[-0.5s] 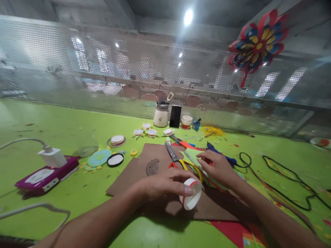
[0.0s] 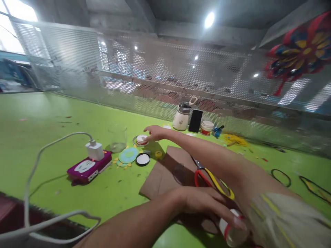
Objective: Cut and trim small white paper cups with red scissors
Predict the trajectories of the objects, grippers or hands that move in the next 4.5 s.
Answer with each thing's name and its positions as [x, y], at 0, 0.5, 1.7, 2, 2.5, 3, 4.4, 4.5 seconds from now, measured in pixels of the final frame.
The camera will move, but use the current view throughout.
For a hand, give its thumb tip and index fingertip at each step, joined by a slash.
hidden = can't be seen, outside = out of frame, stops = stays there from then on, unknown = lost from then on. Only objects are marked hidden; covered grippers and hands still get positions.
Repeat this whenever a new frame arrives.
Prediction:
small white paper cup with red stripe: [234, 229] [224, 227] [228, 220] [228, 220] [234, 222] [229, 225] [233, 181] [227, 177]
shallow white paper cup with red band: [142, 139] [140, 139] [180, 135] [185, 137] [146, 134] [143, 136] stops
left hand: [241, 238]/[242, 228] [228, 227]/[236, 221] [237, 225]/[235, 219] [237, 224]/[236, 220] outside/[230, 232] [236, 247]/[236, 230] [252, 193]/[238, 180] [246, 187]/[235, 175]
right hand: [144, 139]/[144, 134] [138, 141]/[138, 138] [188, 131]/[173, 131] [191, 131]/[176, 133] [143, 135]/[143, 131] [149, 129]/[149, 126] [230, 174]/[225, 178] [227, 174]/[222, 178]

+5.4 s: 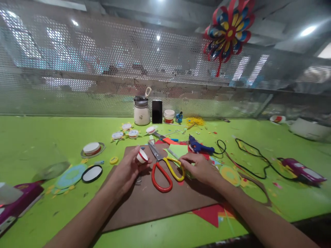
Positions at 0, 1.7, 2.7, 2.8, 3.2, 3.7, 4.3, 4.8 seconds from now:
small white paper cup with red stripe: [142, 156] [136, 149] [142, 153] [144, 155] [149, 158] stops
blue hot glue gun: [199, 147] [199, 147] [198, 145] [198, 145] [199, 143] [208, 134] [200, 145] [199, 146]
left hand: [142, 148]/[145, 154] [141, 146]/[139, 146] [142, 146]/[143, 149] [144, 147]/[147, 149] [148, 150]/[153, 150] [150, 152]/[155, 154] [151, 151]/[155, 150] [146, 151]/[150, 149]
right hand: [182, 161]/[178, 166] [200, 134]/[200, 135] [201, 146]/[200, 142] [201, 148]/[200, 141] [201, 147]/[200, 144] [208, 137]/[207, 133] [203, 145]/[203, 143] [203, 148]/[202, 146]

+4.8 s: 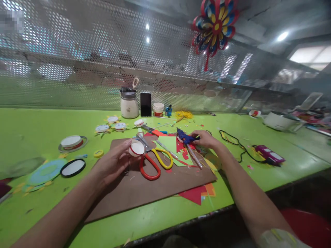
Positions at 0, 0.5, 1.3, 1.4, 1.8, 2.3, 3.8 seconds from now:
trimmed white paper cup base: [181, 137] [181, 137] [181, 137] [181, 137] [181, 137] [181, 137] [188, 132]
blue hot glue gun: [186, 138] [187, 138] [187, 138] [187, 138] [185, 137] [187, 134] [197, 131]
right hand: [190, 140]/[189, 137] [191, 137]/[190, 134] [189, 132]/[189, 131] unknown

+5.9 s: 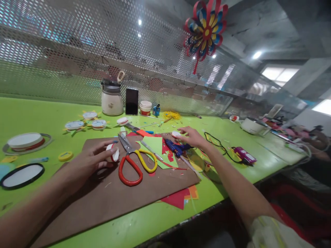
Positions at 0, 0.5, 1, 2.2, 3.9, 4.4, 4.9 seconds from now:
small white paper cup with red stripe: [113, 153] [113, 153] [113, 153] [92, 156] hidden [81, 154] [78, 145]
trimmed white paper cup base: [176, 134] [176, 129] [146, 143] [115, 130] [98, 141] stops
left hand: [120, 150]/[119, 142] [118, 149]/[119, 143] [115, 147]/[119, 143] [98, 146]/[99, 147] unknown
right hand: [176, 138]/[175, 133] [172, 129]/[171, 124] [154, 142]/[142, 131] [108, 133]/[108, 127] [131, 175]/[132, 152] [135, 162]/[138, 153] [141, 137]/[142, 133]

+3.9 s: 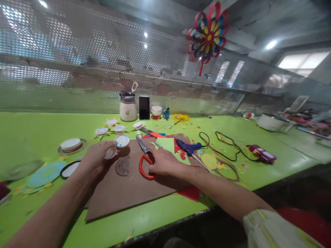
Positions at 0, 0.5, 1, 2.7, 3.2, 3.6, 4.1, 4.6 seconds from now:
small white paper cup with red stripe: hidden [111, 152] [109, 144] hidden hidden [131, 134] [131, 148] [135, 145]
scissors with red and yellow handles: [148, 156] [151, 156] [153, 159] [153, 159] [153, 159] [153, 159] [152, 159] [156, 163]
orange utility knife: [153, 134] [153, 134] [152, 133] [155, 122] [146, 126] [150, 127] stops
right hand: [150, 170]/[149, 150] [152, 158]/[154, 151] [155, 137]/[156, 134] [155, 126]/[157, 124] [148, 127]/[150, 124] [150, 125]/[151, 122] [159, 168]/[154, 161] [165, 175]/[153, 150]

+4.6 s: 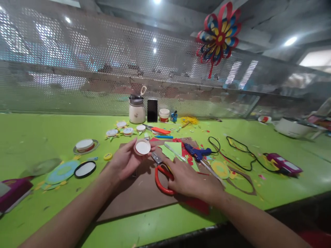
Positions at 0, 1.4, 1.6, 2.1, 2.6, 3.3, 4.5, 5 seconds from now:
small white paper cup with red stripe: [142, 148] [133, 147] [135, 146] [129, 145] [129, 144] [131, 142] hidden [130, 140]
scissors with red and yellow handles: [162, 167] [173, 170] [173, 174] [171, 167] [171, 171] [166, 175] [165, 175] [170, 162]
left hand: [140, 140]/[147, 141] [131, 141]/[138, 138] [134, 142]/[141, 136] [126, 138]/[132, 138] [126, 140]/[131, 139] [128, 140]/[129, 140] unknown
right hand: [171, 181]/[160, 154] [173, 185]/[167, 174] [173, 186]/[167, 174] [168, 176]/[168, 173] [169, 174]/[168, 167] [168, 179]/[166, 169] [174, 185]/[167, 174] [176, 178]/[166, 164]

